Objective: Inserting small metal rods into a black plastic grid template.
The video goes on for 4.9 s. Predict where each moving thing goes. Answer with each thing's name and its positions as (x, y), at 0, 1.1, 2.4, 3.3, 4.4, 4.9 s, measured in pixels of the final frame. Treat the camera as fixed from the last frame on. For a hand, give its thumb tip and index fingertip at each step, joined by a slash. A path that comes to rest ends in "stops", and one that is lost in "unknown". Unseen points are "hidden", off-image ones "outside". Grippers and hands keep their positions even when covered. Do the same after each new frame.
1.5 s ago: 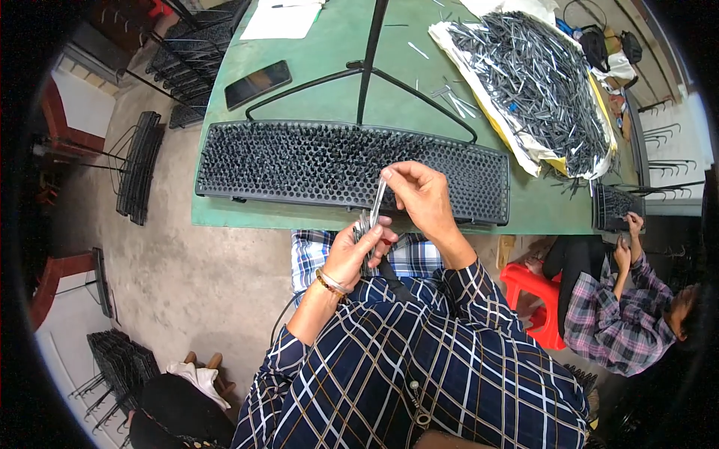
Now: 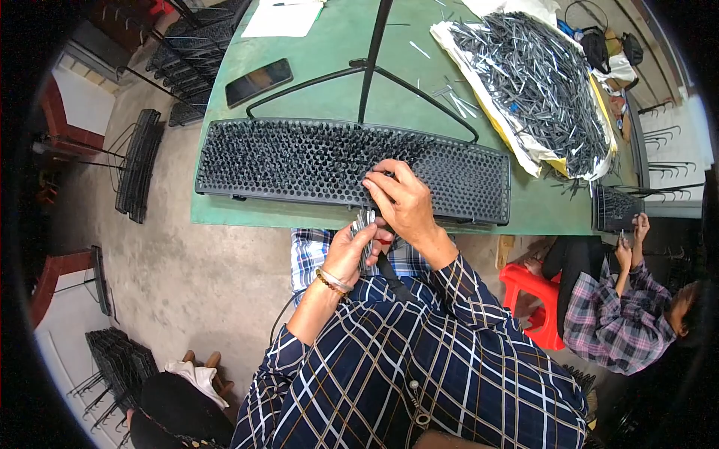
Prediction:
bundle of thin metal rods: (364, 233) hidden (368, 238) (384, 239) (392, 239) (389, 233)
right hand: (373, 185)/(374, 177) (396, 170)/(395, 165) (387, 181)/(387, 173) (411, 198)/(406, 200) (406, 177)/(407, 169) (406, 194)/(407, 187)

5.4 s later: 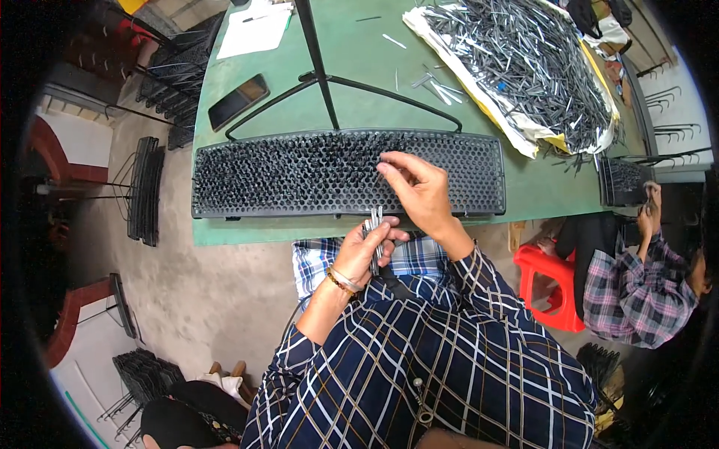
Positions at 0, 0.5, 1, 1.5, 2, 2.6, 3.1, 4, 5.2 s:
bundle of thin metal rods: (374, 236) (376, 241) (363, 238) (350, 240) (339, 240) (339, 243) (347, 250) stops
left hand: (387, 223)/(397, 223) (387, 226)/(398, 229) (378, 230)/(389, 229) (364, 231)/(378, 229) (345, 227)/(358, 223) (345, 228)/(359, 223) (359, 243)/(369, 230) (359, 239)/(374, 232) (364, 240)/(378, 236)
right hand: (387, 168)/(387, 157) (373, 184)/(373, 172) (379, 182)/(378, 169) (361, 205)/(359, 206) (345, 181)/(344, 172) (349, 211)/(349, 201) (353, 186)/(353, 174) (356, 210)/(357, 208) (365, 193)/(363, 189)

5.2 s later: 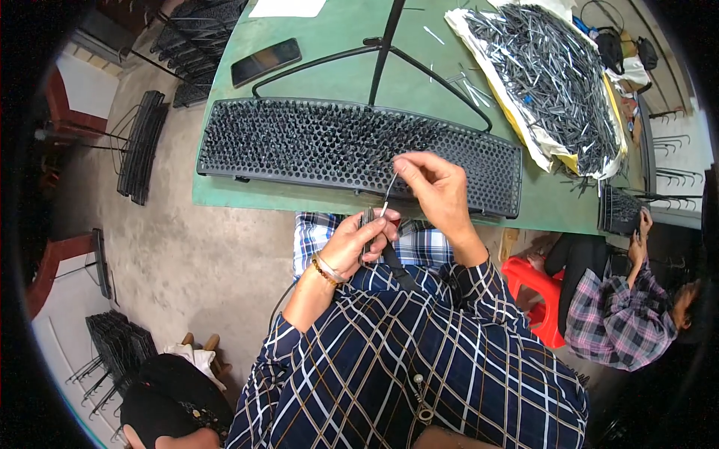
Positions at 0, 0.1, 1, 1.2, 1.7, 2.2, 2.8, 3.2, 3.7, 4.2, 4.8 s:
bundle of thin metal rods: (367, 231) (367, 231) (360, 233) (361, 232) (356, 231) (355, 228) (356, 226) (354, 226) (345, 231) stops
thin metal rod: (391, 185) (394, 165) hidden hidden hidden hidden hidden hidden hidden hidden hidden
thin metal rod: (383, 210) (378, 210) (371, 188) hidden hidden hidden hidden hidden hidden hidden hidden
thin metal rod: hidden hidden hidden hidden hidden hidden (368, 201) (368, 200) (361, 171) (361, 175) hidden
left hand: (382, 222)/(395, 220) (382, 223)/(394, 219) (372, 220)/(387, 216) (374, 222)/(388, 219) (370, 225)/(383, 220) (369, 223)/(380, 227) (367, 213)/(385, 214) (364, 210)/(383, 210) (354, 215)/(370, 213) stops
right hand: (394, 173)/(391, 169) (402, 161)/(400, 156) (382, 175)/(380, 169) (360, 164)/(359, 155) (346, 171)/(347, 160) (347, 175)/(349, 163) (370, 181)/(371, 184) (372, 179)/(372, 185) (374, 159)/(376, 155) (370, 167)/(373, 160) (359, 173)/(364, 166)

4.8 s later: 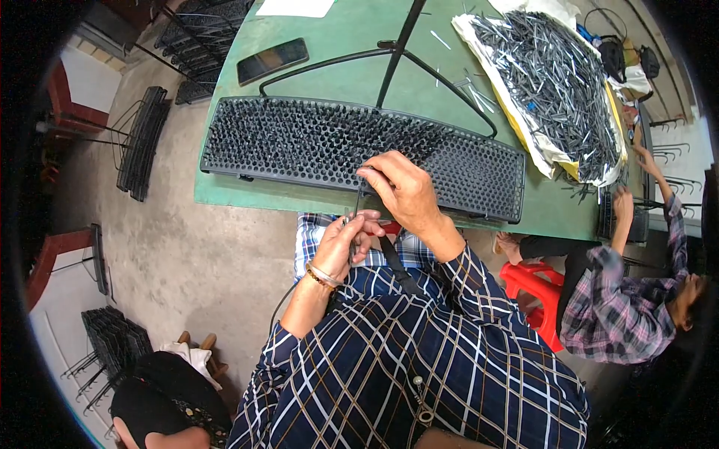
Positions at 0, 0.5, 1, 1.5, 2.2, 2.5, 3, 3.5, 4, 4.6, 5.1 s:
bundle of thin metal rods: (351, 231) (352, 231) (351, 231) (354, 230) (358, 230) (361, 229) (365, 229) (370, 224) (384, 201) (354, 195) (347, 204)
thin metal rod: (358, 202) (358, 202) (359, 202) (361, 203) (368, 208) (373, 204) (397, 188) (410, 178) (415, 180) hidden hidden
left hand: (361, 215)/(377, 216) (360, 215)/(377, 216) (361, 216)/(377, 215) (364, 216)/(380, 215) (371, 221)/(389, 223) (374, 222)/(392, 224) (384, 227)/(396, 223) (389, 220)/(389, 207) (390, 193)/(388, 182) (373, 185)/(368, 176) (364, 193)/(361, 184)
right hand: (366, 174)/(371, 168) (364, 177)/(368, 169) (368, 178)/(371, 168) (380, 171)/(384, 156) (378, 177)/(382, 169) (383, 181)/(385, 169) (409, 177)/(408, 167) (427, 168)/(429, 159) (430, 172)/(432, 163) (412, 173)/(415, 164) (399, 182)/(401, 170)

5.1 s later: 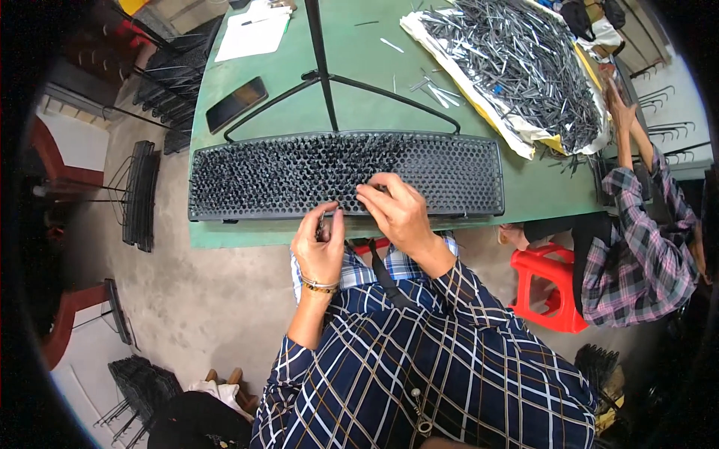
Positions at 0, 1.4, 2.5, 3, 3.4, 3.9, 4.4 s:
bundle of thin metal rods: (325, 229) (440, 293) (433, 296) (432, 292) (435, 291) (439, 288) (432, 286)
left hand: (339, 215)/(334, 207) (452, 286)/(454, 291) (447, 288)/(448, 298) (445, 284)/(445, 293) (449, 284)/(448, 291) (450, 283)/(449, 291) (446, 277)/(445, 287)
right hand: (368, 199)/(367, 187) (488, 292)/(481, 285) (571, 285)/(580, 275) (616, 305)/(623, 302) (496, 267)/(490, 260) (461, 265)/(454, 256) (455, 272)/(450, 261)

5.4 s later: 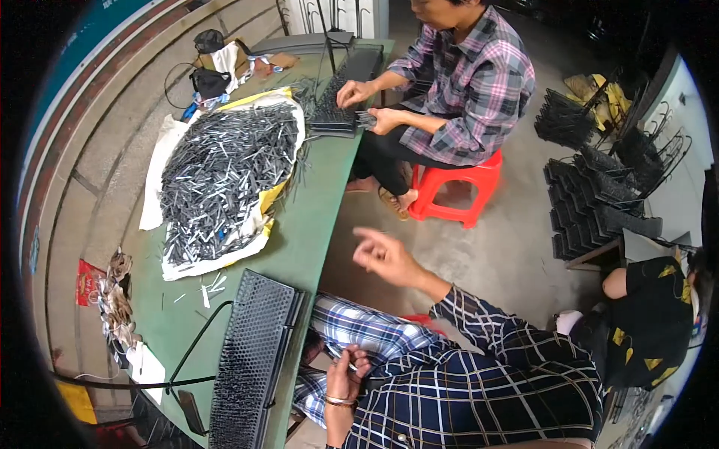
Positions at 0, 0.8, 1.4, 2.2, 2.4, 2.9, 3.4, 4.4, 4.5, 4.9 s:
right hand: (359, 260)/(356, 237) (436, 339)/(406, 359) (413, 349)/(390, 361) (435, 317)/(393, 334) (483, 261)/(426, 277) (488, 236)/(442, 242) (523, 195)/(480, 180) (510, 183)/(490, 184) (556, 153)/(537, 148) (522, 172)/(507, 172)

